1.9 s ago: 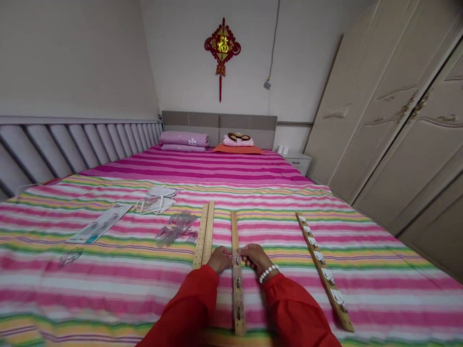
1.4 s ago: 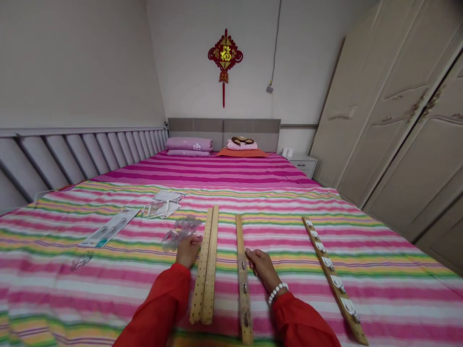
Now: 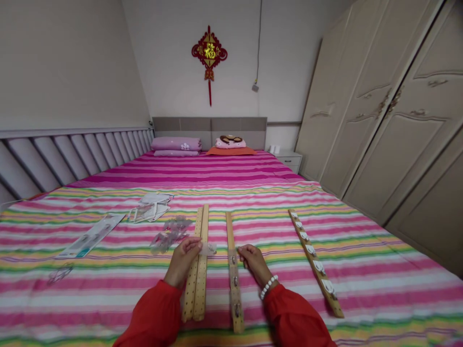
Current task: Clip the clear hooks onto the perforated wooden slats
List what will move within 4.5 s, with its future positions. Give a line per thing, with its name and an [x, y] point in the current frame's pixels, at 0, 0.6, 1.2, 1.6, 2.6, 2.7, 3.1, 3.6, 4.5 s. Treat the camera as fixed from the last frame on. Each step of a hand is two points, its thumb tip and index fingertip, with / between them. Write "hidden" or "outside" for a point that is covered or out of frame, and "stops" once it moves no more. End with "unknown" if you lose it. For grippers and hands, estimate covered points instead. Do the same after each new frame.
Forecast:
clear hook: [208, 250] [231, 247] [232, 239] [232, 242] [230, 244] [230, 244] [231, 244] [230, 245] [232, 264]
left hand: [203, 243]/[200, 240] [231, 234]/[228, 232] [231, 239]/[227, 236] [229, 241]/[227, 238] [229, 243]/[225, 240] [229, 243]/[225, 240] [231, 247]/[227, 241] [231, 248]/[228, 241] [233, 250]/[235, 255]
right hand: [239, 246]/[241, 254] [235, 247]/[236, 248] [234, 242]/[238, 247] [234, 241]/[237, 246] [230, 243]/[225, 236] [229, 243]/[225, 237] [230, 248]/[226, 239] [234, 247]/[228, 238] [238, 245]/[241, 262]

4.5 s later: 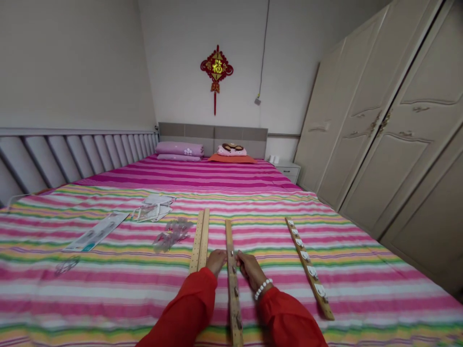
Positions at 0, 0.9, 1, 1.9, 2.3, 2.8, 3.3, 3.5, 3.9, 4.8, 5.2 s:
perforated wooden slat with clear hooks: [233, 275] [233, 285] stops
clear hook: hidden hidden hidden [203, 272] [219, 285] [229, 265] [230, 245] [229, 246] [229, 249] stops
left hand: [232, 251]/[234, 257] [187, 237]/[188, 234] [186, 236]/[188, 238] [197, 269]/[194, 272] [215, 280]/[212, 287] [228, 261]/[223, 261] [231, 238]/[226, 241] [229, 240]/[225, 243] [228, 245]/[223, 245] [227, 247]/[226, 246] [230, 247]/[227, 248]
right hand: [237, 246]/[239, 263] [242, 260]/[235, 270] [242, 260]/[235, 269] [243, 269]/[243, 278] [230, 285]/[230, 293] [235, 265]/[237, 274] [233, 247]/[235, 251] stops

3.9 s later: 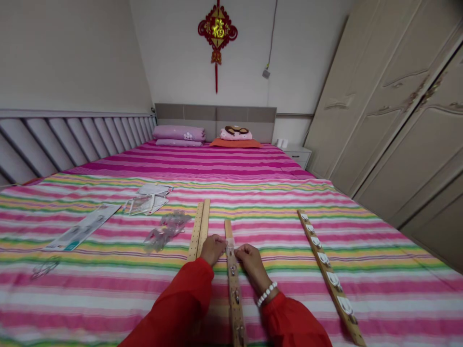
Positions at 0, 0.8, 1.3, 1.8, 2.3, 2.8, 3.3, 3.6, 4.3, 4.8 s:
clear hook: hidden hidden hidden hidden hidden hidden [170, 227] [200, 238] [230, 245] [231, 232]
left hand: [229, 244]/[224, 244] [229, 244]/[227, 245] [232, 245]/[228, 246] [229, 244]/[226, 245] [225, 235]/[220, 240] [178, 232]/[177, 235] [179, 225]/[179, 227] [199, 235]/[197, 232] [232, 241]/[226, 244] [231, 231]/[227, 233]

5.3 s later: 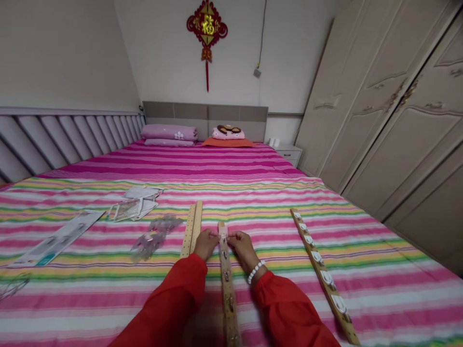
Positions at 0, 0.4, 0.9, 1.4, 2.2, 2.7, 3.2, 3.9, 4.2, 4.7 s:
perforated wooden slat with clear hooks: [229, 293] [229, 293] [228, 294] [229, 294] [229, 295] [229, 298] [232, 304] [231, 299] [231, 303] [232, 303]
clear hook: hidden hidden hidden hidden hidden hidden hidden hidden [172, 219] [201, 245]
right hand: [227, 238]/[227, 237] [226, 240]/[227, 238] [225, 243]/[228, 235] [224, 243]/[228, 236] [225, 242]/[227, 236] [229, 244]/[229, 247] [228, 255]/[225, 256] [232, 255]/[230, 251] [232, 255]/[231, 250] [238, 248]/[238, 252]

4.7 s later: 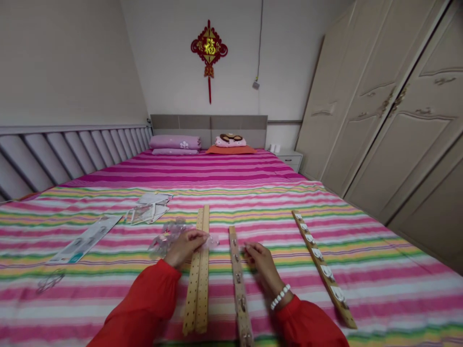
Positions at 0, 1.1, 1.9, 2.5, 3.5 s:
clear hook: [212, 241] [234, 224] [232, 231] stops
left hand: [210, 238]/[208, 238] [236, 222]/[232, 223] [230, 230]/[228, 228] [231, 233]/[230, 229] [231, 236]/[231, 231]
right hand: [245, 244]/[244, 248] [237, 226]/[239, 228] [235, 231]/[238, 233] [235, 234]/[237, 230] [234, 236]/[237, 230]

